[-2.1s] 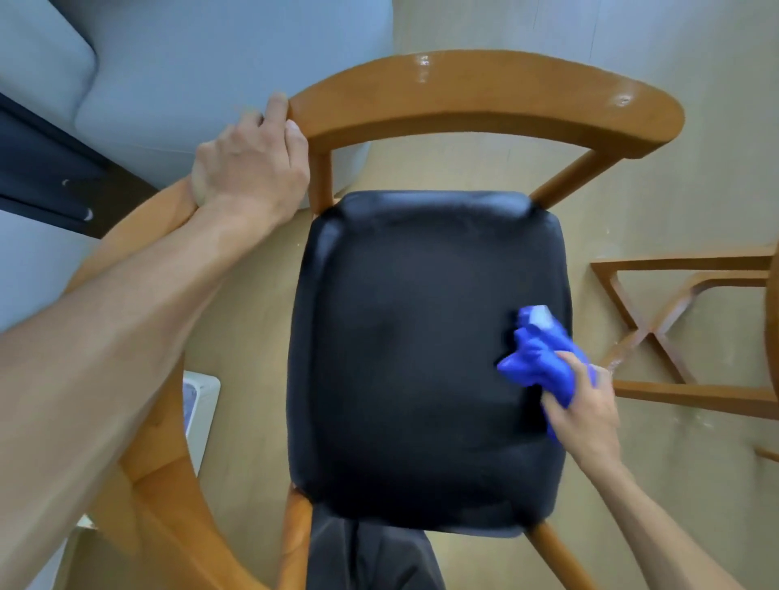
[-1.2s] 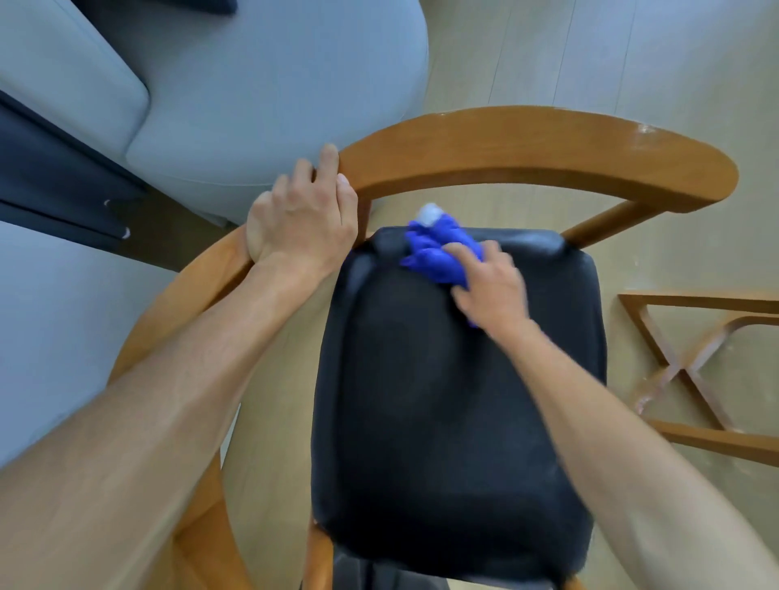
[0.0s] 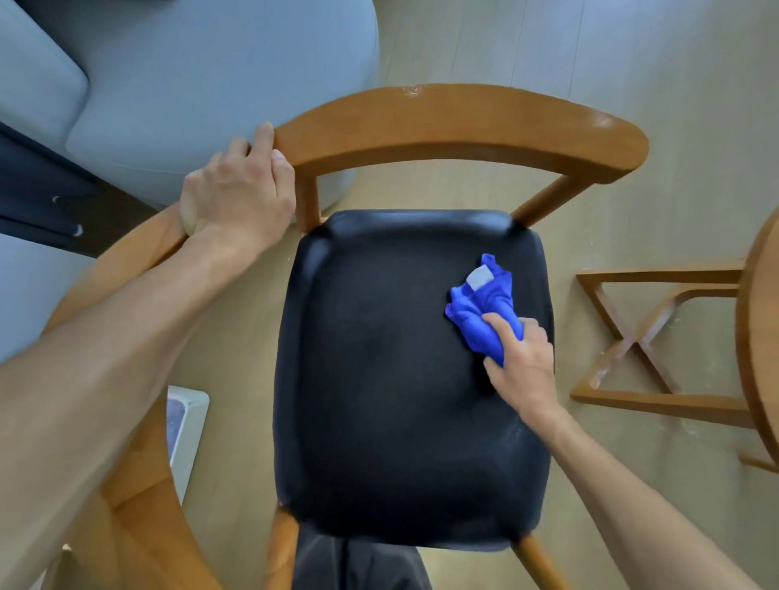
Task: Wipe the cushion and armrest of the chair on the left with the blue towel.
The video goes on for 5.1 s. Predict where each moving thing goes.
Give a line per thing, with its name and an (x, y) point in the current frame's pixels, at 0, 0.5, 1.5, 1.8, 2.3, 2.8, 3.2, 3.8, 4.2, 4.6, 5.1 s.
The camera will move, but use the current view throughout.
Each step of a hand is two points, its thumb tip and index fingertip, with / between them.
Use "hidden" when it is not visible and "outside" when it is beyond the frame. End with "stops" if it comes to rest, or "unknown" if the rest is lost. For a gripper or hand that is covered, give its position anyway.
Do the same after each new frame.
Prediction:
blue towel: (484, 310) (447, 460) hidden hidden hidden hidden hidden hidden hidden hidden hidden
left hand: (274, 147)/(259, 123) (278, 231)/(263, 153) unknown
right hand: (493, 359)/(489, 319) (450, 496)/(436, 440) unknown

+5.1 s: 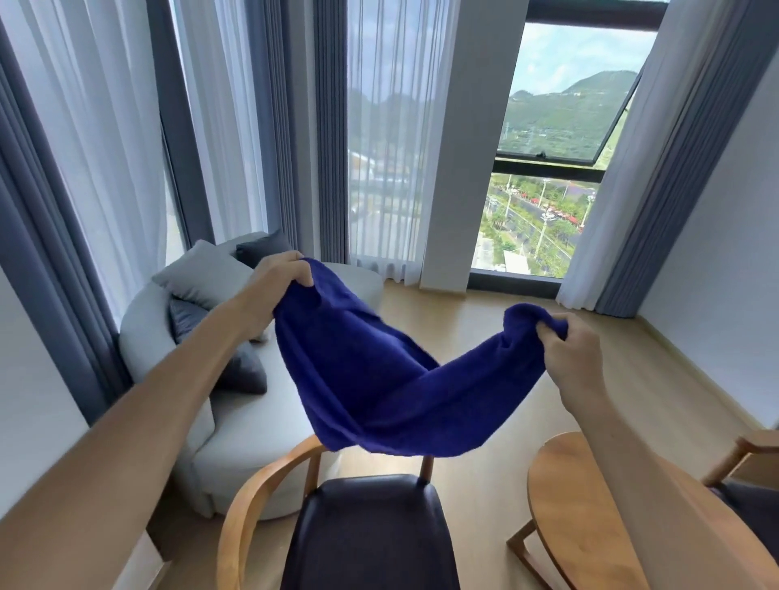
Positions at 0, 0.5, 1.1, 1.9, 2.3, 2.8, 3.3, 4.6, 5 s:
blue towel: (402, 395) (389, 444) (383, 486) (406, 472) (412, 456) (440, 447) (401, 418) (438, 423) (432, 423)
left hand: (310, 282)/(308, 282) (252, 287)/(253, 292) (284, 328)/(277, 345) (426, 351)/(428, 370) (400, 426)/(414, 413) (322, 448)/(331, 441) (309, 358)/(326, 356) (328, 366)/(320, 375) (326, 353)/(312, 353)
right hand: (543, 321)/(537, 324) (579, 343)/(572, 351) (527, 378)/(537, 381) (434, 369)/(427, 373) (456, 341)/(455, 342) (522, 344)/(518, 339) (532, 379)/(517, 372) (553, 367)/(542, 364) (546, 364)/(544, 358)

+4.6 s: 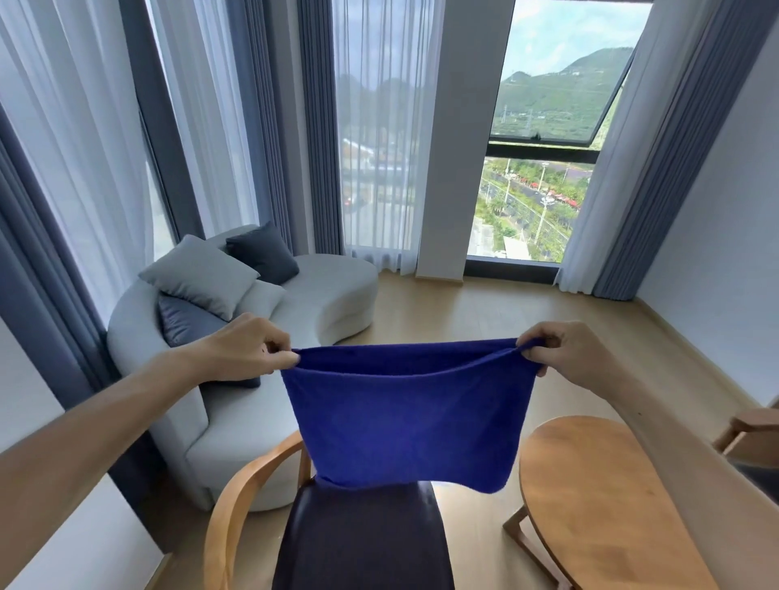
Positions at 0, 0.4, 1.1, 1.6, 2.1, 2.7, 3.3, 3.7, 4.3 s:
blue towel: (410, 414) (405, 413) (408, 441) (425, 458) (435, 412) (415, 401) (453, 464) (444, 453) (446, 433)
left hand: (296, 359)/(286, 368) (297, 345)/(280, 346) (363, 362)/(364, 373) (413, 380)/(431, 370) (406, 384)/(413, 364) (419, 343)/(421, 338) (424, 438)/(441, 416) (391, 421)/(394, 423) (394, 409)/(411, 419)
right hand: (529, 352)/(517, 349) (522, 350)/(520, 344) (468, 360)/(470, 371) (423, 370)/(424, 359) (477, 342)/(468, 331) (508, 363)/(482, 338) (451, 369)/(445, 377) (501, 380)/(491, 382) (495, 420)/(482, 431)

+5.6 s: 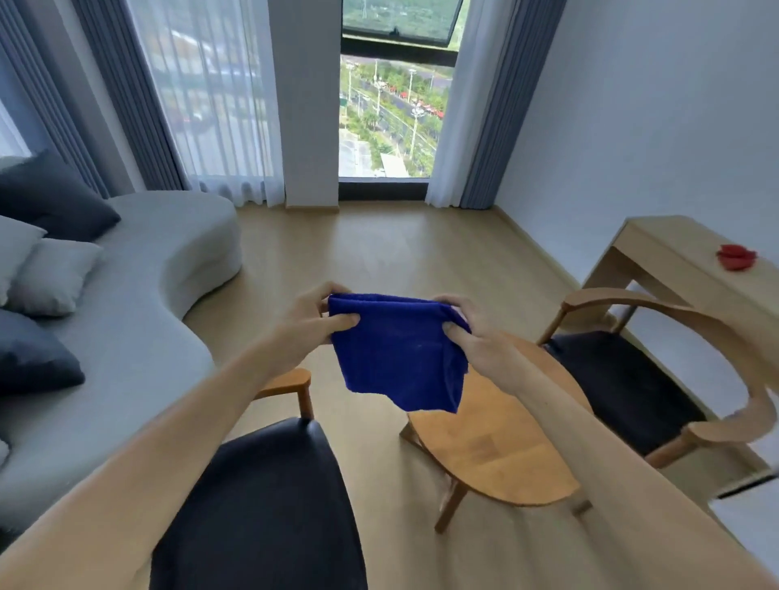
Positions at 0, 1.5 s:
blue towel: (399, 348) (544, 398)
left hand: (356, 319)/(357, 304) (513, 384)/(498, 385)
right hand: (444, 322)/(429, 308) (562, 378)/(551, 370)

